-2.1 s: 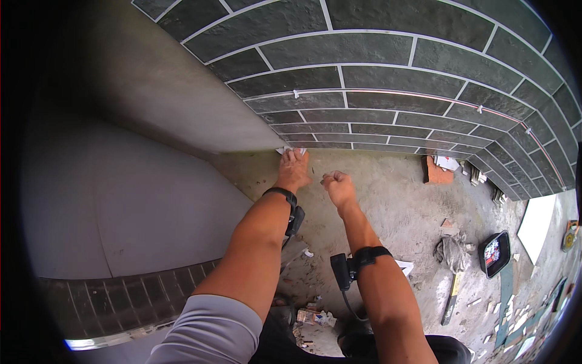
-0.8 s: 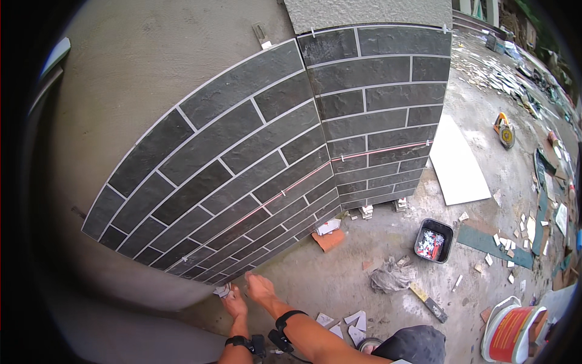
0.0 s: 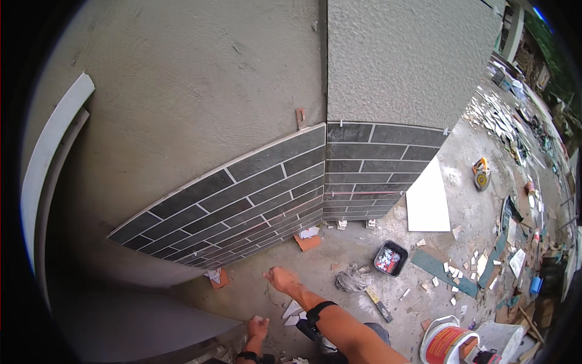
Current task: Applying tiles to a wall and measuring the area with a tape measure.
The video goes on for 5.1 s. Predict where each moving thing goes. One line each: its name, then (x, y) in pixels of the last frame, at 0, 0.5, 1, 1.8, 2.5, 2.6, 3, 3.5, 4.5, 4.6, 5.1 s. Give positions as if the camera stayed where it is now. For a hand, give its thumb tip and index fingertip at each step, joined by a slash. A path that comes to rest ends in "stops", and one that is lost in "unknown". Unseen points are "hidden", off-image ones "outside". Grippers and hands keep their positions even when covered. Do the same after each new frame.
left hand: (266, 319)/(262, 324) outside outside unknown
right hand: (269, 277)/(273, 277) (363, 313)/(369, 312) outside/(349, 363) outside outside outside outside outside outside outside outside

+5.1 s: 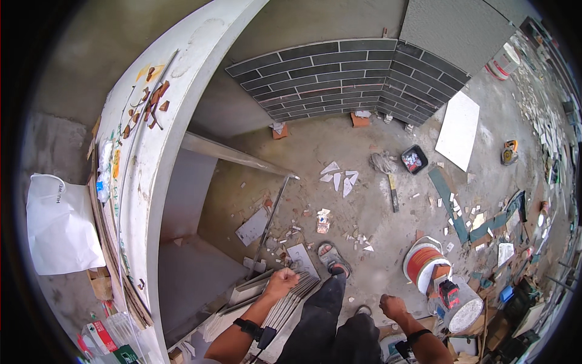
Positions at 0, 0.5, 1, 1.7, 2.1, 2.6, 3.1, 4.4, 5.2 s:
left hand: (300, 275)/(298, 280) (331, 315)/(319, 309) (352, 326)/(336, 310) (361, 333)/(343, 313) (359, 331)/(342, 312) (357, 329)/(340, 310) (356, 329)/(340, 310) (390, 330)/(388, 328) (382, 336)/(391, 325)
right hand: (375, 307)/(381, 301) (379, 313)/(387, 305) (388, 328)/(390, 316) (381, 332)/(389, 319) unknown

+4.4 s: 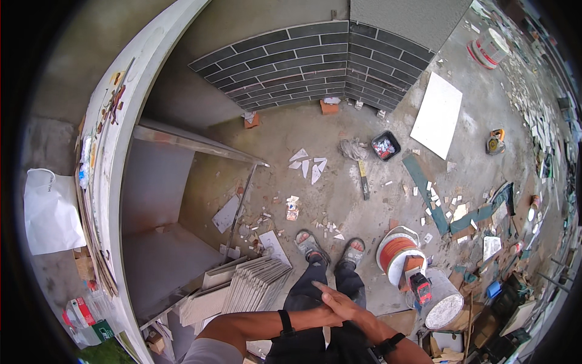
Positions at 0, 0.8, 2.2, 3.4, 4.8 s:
left hand: (348, 323)/(346, 320) (336, 328)/(347, 317) outside outside outside
right hand: (324, 298)/(316, 286) (321, 312)/(313, 295) (313, 301)/(275, 306) (316, 303)/(279, 306) (313, 313)/(281, 320)

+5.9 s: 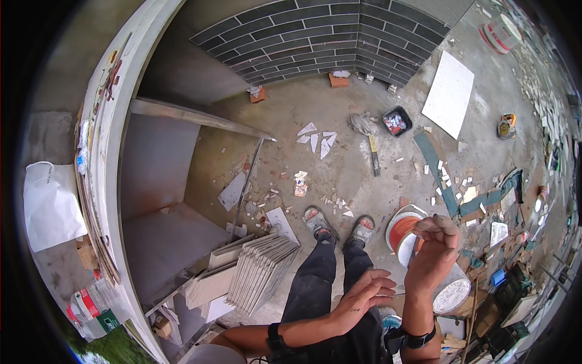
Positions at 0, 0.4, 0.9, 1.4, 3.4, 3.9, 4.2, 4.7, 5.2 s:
left hand: (380, 284)/(390, 278) (357, 310)/(374, 304) (387, 298)/(399, 306) (386, 295)/(393, 308) (384, 299)/(388, 306) (313, 291)/(307, 272) (317, 303)/(302, 287) (315, 289)/(309, 274) (335, 302)/(326, 283)
right hand: (453, 252)/(431, 221) (340, 313)/(345, 272) (315, 328)/(306, 303) (315, 312)/(310, 290) (373, 233)/(377, 231) (359, 295)/(368, 288) (360, 312)/(364, 302) (392, 296)/(391, 300) (360, 305)/(371, 299)

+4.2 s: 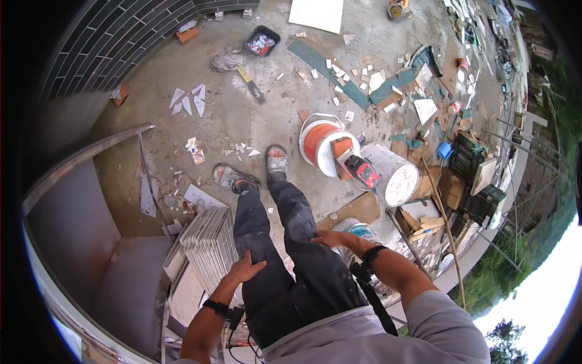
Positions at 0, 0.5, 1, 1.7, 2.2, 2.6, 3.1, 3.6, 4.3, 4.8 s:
left hand: (264, 261)/(245, 252) (255, 248)/(242, 236) (282, 249)/(264, 234) (286, 244)/(268, 231) (288, 239)/(273, 228) (288, 240)/(273, 229) unknown
right hand: (311, 246)/(312, 232) (333, 214)/(335, 218) (309, 238)/(318, 225) (326, 209)/(322, 208) (320, 206)/(325, 203) (322, 206)/(321, 198) (322, 202)/(319, 197) (320, 205)/(316, 198) (303, 215)/(307, 213) (349, 246)/(341, 247)

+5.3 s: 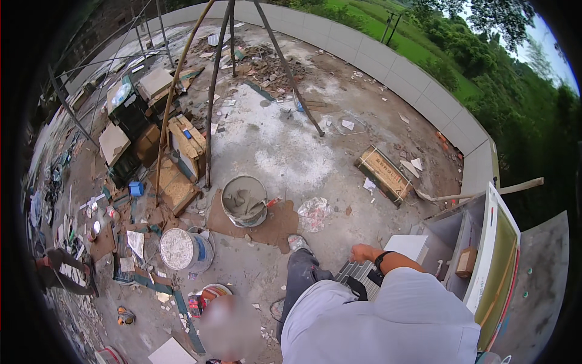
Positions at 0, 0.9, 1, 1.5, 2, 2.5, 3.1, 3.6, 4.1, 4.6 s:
left hand: (241, 347)/(240, 346) (263, 171)/(259, 174) (268, 161)/(263, 163) (308, 108)/(308, 110) (294, 93)/(293, 93) (370, 41)/(372, 42) (400, 57)/(401, 58) (407, 57)/(407, 58) (409, 76)/(409, 75) (448, 97)/(446, 95)
right hand: (351, 259)/(355, 258) (375, 195)/(376, 204) (378, 222)/(382, 226) (379, 167)/(380, 170) (388, 141)/(388, 147) (431, 96)/(429, 97) (441, 96)/(439, 95) (453, 105)/(452, 104) (434, 121)/(432, 123) (445, 118)/(443, 120)

